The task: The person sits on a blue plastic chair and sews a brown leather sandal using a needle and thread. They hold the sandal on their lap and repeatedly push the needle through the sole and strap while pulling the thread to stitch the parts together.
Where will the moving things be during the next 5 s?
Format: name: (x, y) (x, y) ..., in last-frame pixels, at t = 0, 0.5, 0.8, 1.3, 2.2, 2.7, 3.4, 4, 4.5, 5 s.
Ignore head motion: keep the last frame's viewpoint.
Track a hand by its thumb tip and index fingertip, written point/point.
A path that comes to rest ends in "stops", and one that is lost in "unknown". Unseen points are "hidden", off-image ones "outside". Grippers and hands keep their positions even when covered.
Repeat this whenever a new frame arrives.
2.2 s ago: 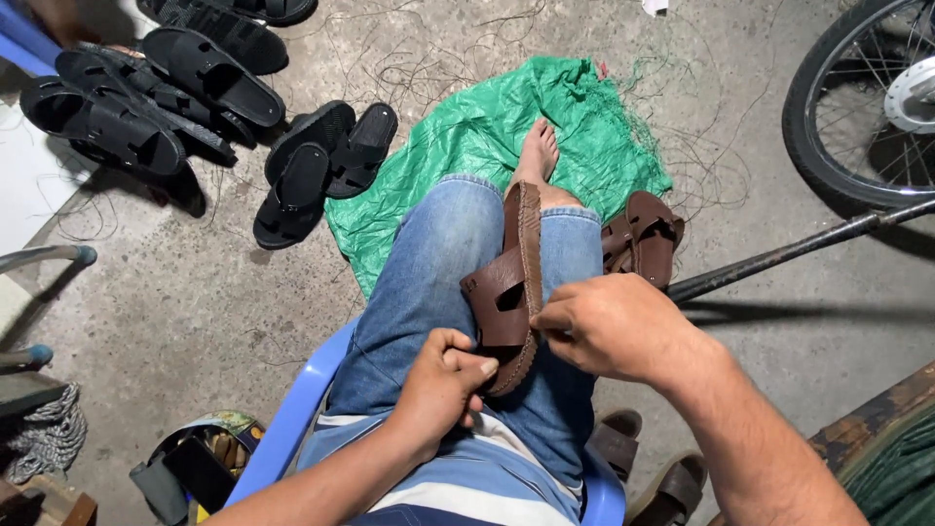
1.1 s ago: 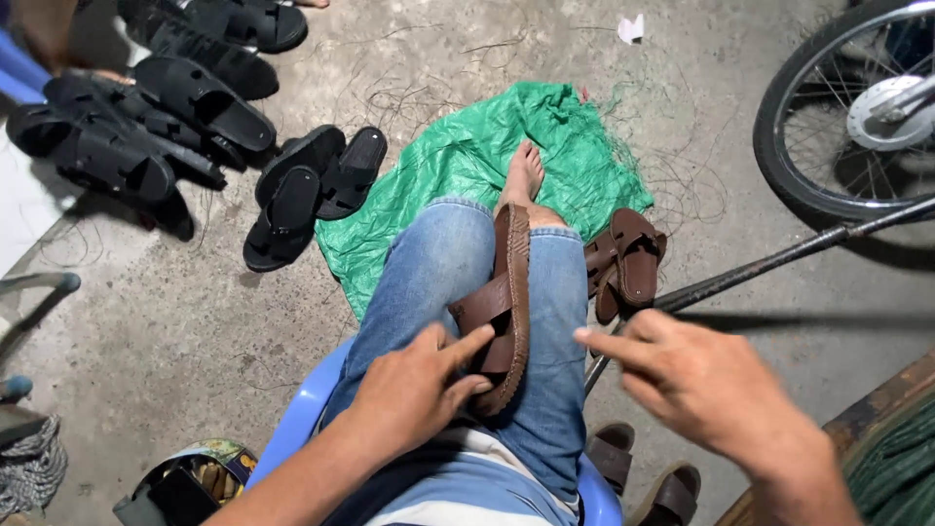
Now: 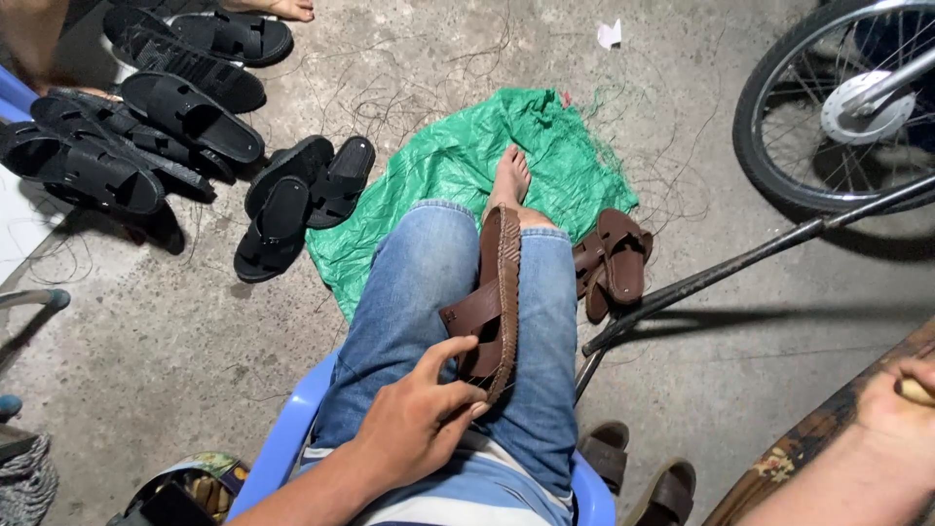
brass-handled sewing awl: (915, 390) (558, 364) (560, 360) (549, 366) (512, 349) hidden hidden hidden hidden (596, 340)
thin dark sewing thread: hidden hidden (441, 369) hidden hidden hidden hidden hidden hidden (551, 320)
left hand: (481, 408)/(482, 400) (444, 446)/(474, 460) (451, 385)/(475, 387) (459, 397)/(476, 387) (486, 349)/(481, 344) (499, 346)/(491, 347) (447, 410)/(452, 410) (484, 373)/(455, 361) (480, 376)/(460, 342) (527, 368)/(515, 332)
right hand: outside/(926, 368) (527, 359)/(523, 358) (526, 363)/(520, 359) (515, 366)/(512, 362) (550, 375)/(512, 349) (514, 377)/(514, 362) (521, 354)/(507, 346) (520, 343)/(513, 347) (580, 357)/(547, 325) (563, 350)/(550, 292)

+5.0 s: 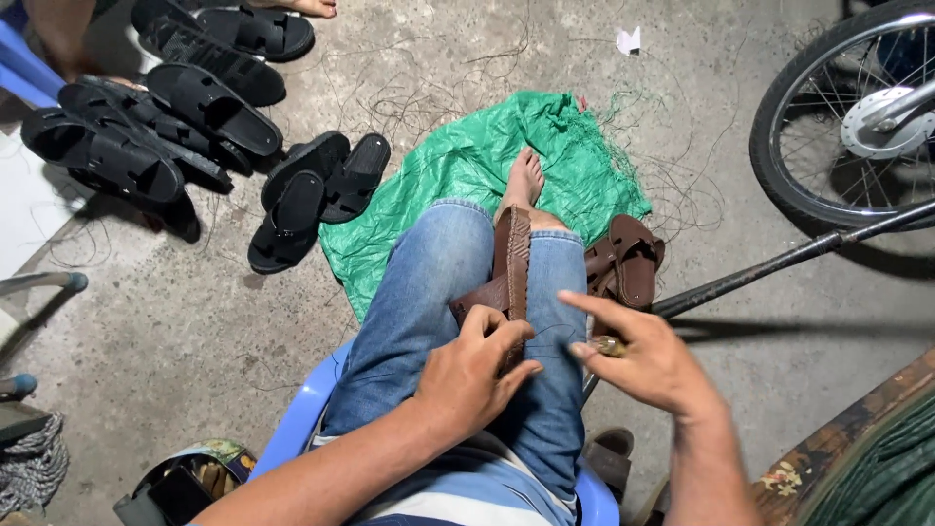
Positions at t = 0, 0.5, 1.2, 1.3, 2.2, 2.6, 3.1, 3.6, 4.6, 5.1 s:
brass-handled sewing awl: (608, 346) (576, 373) (725, 338) (577, 363) (567, 373) (573, 393) (523, 356) (527, 352) hidden hidden
thin dark sewing thread: (562, 324) (553, 335) (540, 350) (538, 353) (522, 363) hidden hidden hidden hidden hidden
left hand: (537, 371)/(527, 335) (518, 366)/(523, 357) (477, 392)/(470, 354) (470, 387)/(468, 361) (479, 389)/(487, 381) (422, 394)/(428, 413) (494, 397)/(500, 326) (512, 394)/(516, 325) (498, 388)/(499, 329) (461, 419)/(471, 421)
right hand: (574, 354)/(563, 296) (540, 370)/(557, 383) (711, 325)/(704, 291) (571, 364)/(557, 322) (529, 369)/(527, 366) (546, 391)/(539, 378) (560, 385)/(526, 355) (560, 389)/(532, 350) (534, 369)/(523, 346) (541, 357)/(528, 344)

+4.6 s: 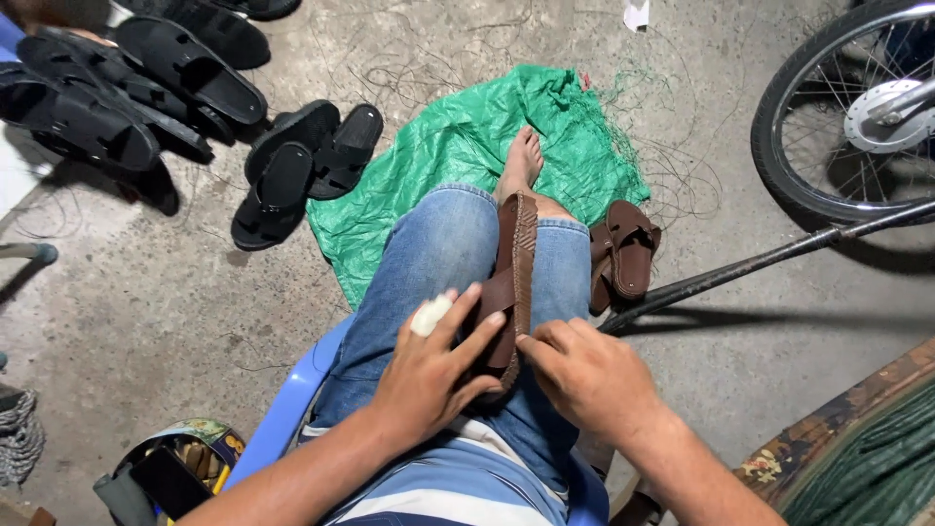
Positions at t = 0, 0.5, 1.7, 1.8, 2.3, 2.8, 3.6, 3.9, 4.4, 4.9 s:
brass-handled sewing awl: hidden hidden hidden hidden (633, 373) (564, 375) (582, 360) (580, 345) (571, 360) (589, 366)
thin dark sewing thread: hidden hidden hidden (553, 326) (557, 355) hidden hidden hidden (519, 356) hidden
left hand: (498, 382)/(500, 321) (460, 417)/(471, 419) (490, 365)/(469, 348) (471, 367)/(461, 347) (524, 344)/(528, 338) (510, 390)/(508, 384) (450, 418)/(477, 411) (448, 451)/(456, 510) (461, 396)/(467, 395) (399, 411)/(422, 396)
right hand: (535, 364)/(525, 339) (543, 351)/(529, 337) (575, 371)/(538, 333) (622, 366)/(571, 327) (588, 385)/(572, 317) (533, 372)/(537, 371) (552, 353)/(547, 346) (548, 342)/(546, 344) (535, 362)/(525, 355) (556, 365)/(546, 339)

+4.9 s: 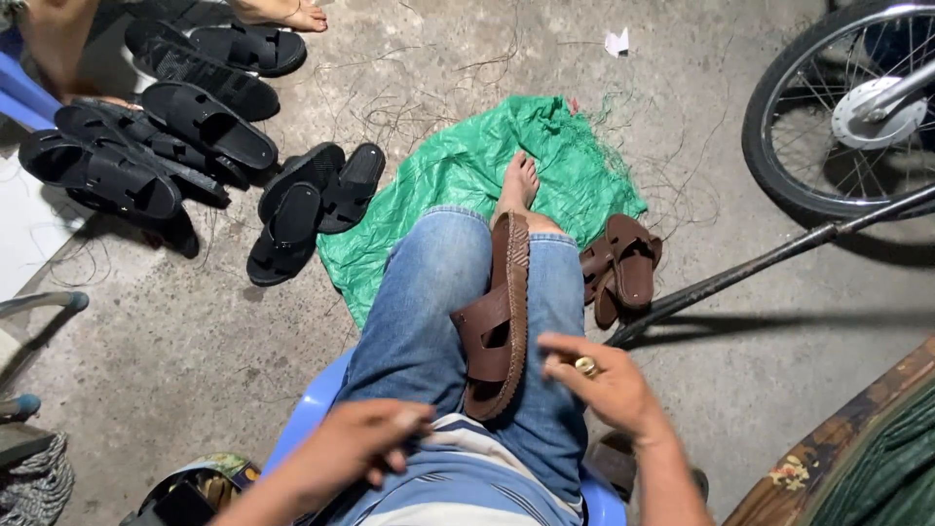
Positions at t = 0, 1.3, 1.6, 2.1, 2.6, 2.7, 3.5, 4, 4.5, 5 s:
left hand: (404, 419)/(427, 404) (484, 371)/(487, 362) (454, 409)/(456, 403) (465, 379)/(468, 366) (492, 372)/(466, 364) (493, 378)/(465, 369) (485, 380)/(462, 370) (490, 379)/(465, 369) (488, 378)/(465, 367) (485, 382)/(473, 351)
right hand: (553, 366)/(543, 342) (529, 370)/(519, 355) (536, 356)/(534, 356) (536, 341)/(514, 343) (529, 338)/(538, 336) (535, 351)/(517, 349) (547, 355)/(517, 343) (542, 357)/(522, 358) (546, 358)/(510, 343) (552, 354)/(512, 342)

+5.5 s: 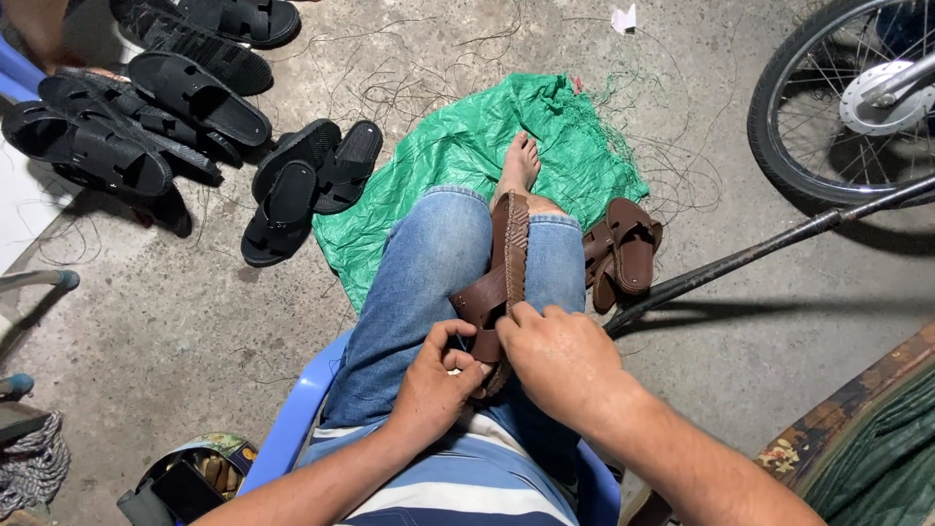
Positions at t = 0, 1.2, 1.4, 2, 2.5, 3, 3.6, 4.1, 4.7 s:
brass-handled sewing awl: hidden hidden (598, 341) (572, 362) (569, 345) (565, 328) (559, 353) hidden hidden
thin dark sewing thread: hidden hidden hidden hidden hidden hidden (513, 348) (553, 354) hidden
left hand: (484, 370)/(474, 338) (510, 367)/(495, 311) (512, 333)/(516, 329) (510, 397)/(512, 392) (485, 381)/(482, 353) (480, 414)/(496, 462) (464, 381)/(464, 395) (374, 341)/(356, 315) (512, 373)/(508, 313)
right hand: (528, 347)/(523, 343) (576, 349)/(530, 314) (561, 359)/(529, 308) (551, 366)/(555, 367) (587, 344)/(598, 300) (539, 329)/(534, 328) (520, 351)/(517, 348) (609, 364)/(587, 327) (560, 359)/(525, 331)

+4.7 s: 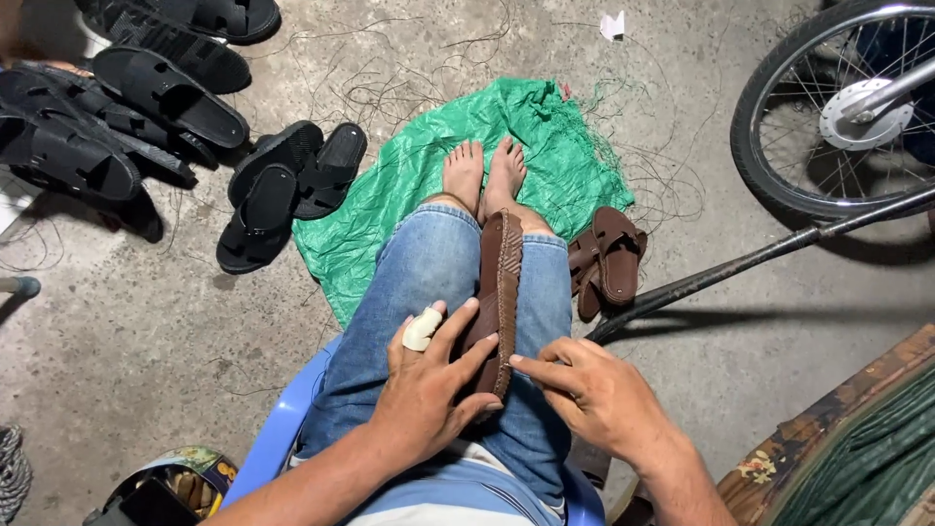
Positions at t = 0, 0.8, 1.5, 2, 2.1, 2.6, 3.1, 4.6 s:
left hand: (498, 402)/(495, 340) (512, 388)/(504, 336) (439, 447)/(442, 444) (468, 399)/(462, 386) (475, 398)/(447, 388) (484, 403)/(456, 392) (486, 386)/(457, 370) (481, 408)/(482, 406)
right hand: (548, 387)/(512, 359) (521, 368)/(520, 355) (525, 371)/(530, 365) (529, 361)/(529, 352) (528, 360)/(528, 351) (524, 360)/(523, 352) (517, 368)/(517, 354) (775, 307)/(775, 314)

